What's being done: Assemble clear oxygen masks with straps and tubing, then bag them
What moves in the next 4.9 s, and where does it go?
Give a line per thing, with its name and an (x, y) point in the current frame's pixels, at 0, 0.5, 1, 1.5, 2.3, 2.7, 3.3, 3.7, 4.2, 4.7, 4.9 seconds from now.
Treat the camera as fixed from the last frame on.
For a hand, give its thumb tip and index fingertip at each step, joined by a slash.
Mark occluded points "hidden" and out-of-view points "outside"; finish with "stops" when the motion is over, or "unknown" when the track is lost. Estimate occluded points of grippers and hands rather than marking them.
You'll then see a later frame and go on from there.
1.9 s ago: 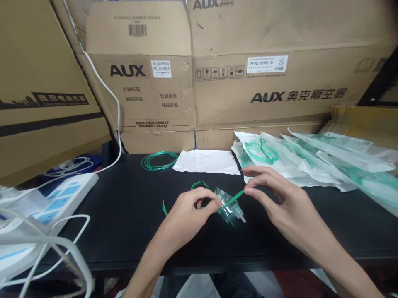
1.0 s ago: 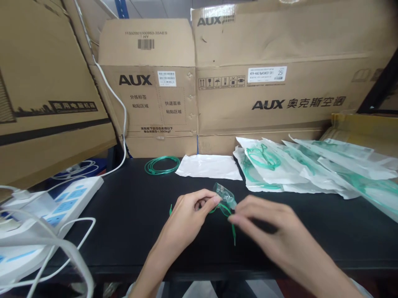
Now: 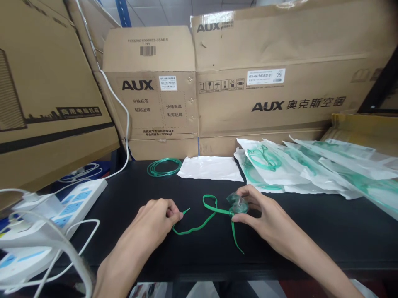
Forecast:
clear oxygen mask: (238, 204) (237, 206) (236, 206) (235, 208) (241, 213) (238, 211) (224, 205) (226, 201) (238, 193) (237, 210) (233, 213)
green elastic strap: (209, 211) (219, 214) (220, 216) (221, 217) (222, 213) (220, 213) (220, 203) (208, 194) (221, 191) (213, 218) (209, 220)
left hand: (179, 213)/(177, 222) (207, 198)/(214, 196) (214, 199)/(218, 203) (221, 203)/(221, 203) (229, 210)/(231, 201) (231, 213)/(228, 206) (220, 207)/(219, 202) (221, 194)/(221, 201) (227, 197)/(226, 201) (191, 198)/(190, 209) (175, 176)/(177, 176)
right hand: (233, 214)/(236, 201) (233, 219)/(236, 202) (232, 222)/(236, 202) (231, 221)/(239, 204) (235, 204)/(234, 207) (238, 201)/(236, 209) (256, 188)/(256, 194) (234, 199)/(236, 184) (234, 200)/(241, 185) (237, 218)/(231, 202) (236, 220)/(228, 203)

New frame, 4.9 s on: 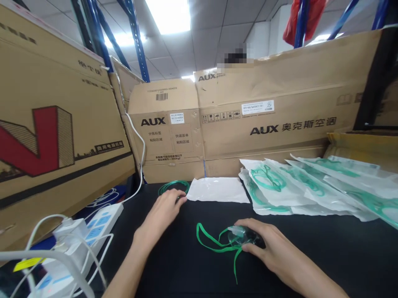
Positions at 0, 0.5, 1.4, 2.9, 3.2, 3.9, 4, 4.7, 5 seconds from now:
clear oxygen mask: (241, 237) (247, 237) (268, 224) (252, 233) (281, 202) (238, 232) (238, 233) (240, 237) (241, 235)
green elastic strap: (218, 244) (220, 244) (248, 239) (241, 245) (268, 221) (235, 247) (236, 248) (242, 250) (243, 250)
coiled green tubing: (173, 187) (173, 219) (203, 251) (215, 250) (216, 250) (221, 261) (221, 261) (225, 264) (225, 263)
left hand: (185, 200)/(186, 199) (180, 230)/(183, 235) (204, 224)/(203, 226) (200, 220)/(200, 224) (204, 223)/(205, 221) (214, 229)/(214, 228) (215, 230)/(216, 228) (220, 234)/(222, 236) (220, 229)/(223, 237)
right hand: (244, 245)/(235, 226) (251, 245)/(242, 226) (267, 228)/(261, 212) (245, 233)/(245, 226) (270, 201)/(271, 193) (227, 235)/(227, 228) (229, 236)/(227, 230) (230, 241)/(228, 235) (232, 240)/(228, 230)

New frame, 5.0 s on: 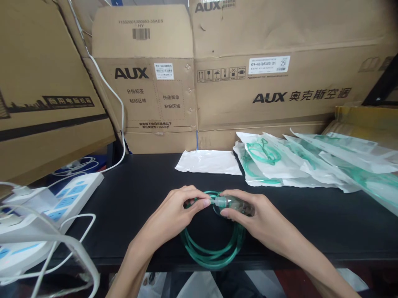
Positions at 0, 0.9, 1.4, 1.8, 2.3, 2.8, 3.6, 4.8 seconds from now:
clear oxygen mask: (232, 204) (234, 204) (234, 206) (236, 206) (236, 205) (232, 200) (233, 200) (221, 199)
green elastic strap: (232, 219) (235, 219) (236, 218) (237, 220) hidden hidden hidden (242, 206)
coiled green tubing: (213, 232) (210, 237) (211, 237) (212, 239) (210, 241) (208, 238) (211, 235) (204, 234)
left hand: (209, 200)/(212, 206) (212, 197)/(221, 198) (213, 198)/(219, 199) (212, 199)/(216, 203) (210, 200)/(216, 208) (213, 197)/(210, 214) (210, 191)/(218, 199) (194, 203)/(198, 194)
right hand: (221, 210)/(218, 200) (224, 205)/(222, 204) (227, 201)/(227, 217) (228, 204)/(232, 219) (224, 209)/(225, 209) (227, 209)/(221, 192) (223, 207)/(220, 194) unknown

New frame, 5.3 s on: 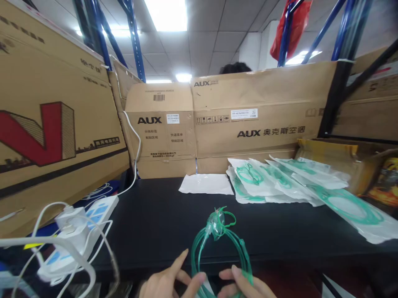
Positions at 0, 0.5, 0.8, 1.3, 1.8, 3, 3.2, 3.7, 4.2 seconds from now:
clear oxygen mask: (227, 227) (242, 245) (254, 242) (256, 231) (252, 242) (247, 242) (238, 245) (240, 252) (237, 245)
green elastic strap: (237, 225) (243, 235) (264, 236) (256, 222) (252, 227) (246, 229) (239, 229) (243, 243) (240, 239)
coiled green tubing: (221, 256) (244, 274) (255, 282) (265, 272) (265, 285) (266, 289) (265, 295) outside (258, 277)
white packaging pouch: (206, 184) (206, 184) (206, 184) (204, 188) (201, 204) (217, 213) (216, 214) (229, 221) (218, 222)

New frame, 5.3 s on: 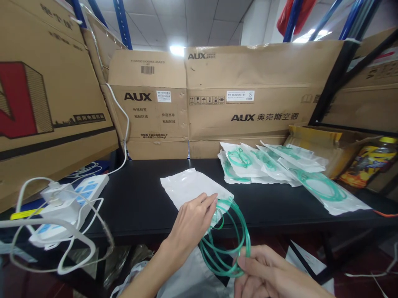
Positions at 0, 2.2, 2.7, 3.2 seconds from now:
clear oxygen mask: (213, 212) (205, 199) (223, 154) (252, 149)
green elastic strap: (218, 217) (203, 199) (221, 153) (252, 148)
coiled green tubing: (225, 238) (208, 208) (226, 158) (256, 152)
white packaging pouch: (195, 194) (215, 217) (232, 168) (261, 155)
left hand: (215, 204)/(220, 197) (210, 217)/(202, 250) (228, 162)/(231, 168) (251, 144)/(246, 144)
right hand: (235, 252)/(237, 269) (233, 234)/(215, 234) unknown

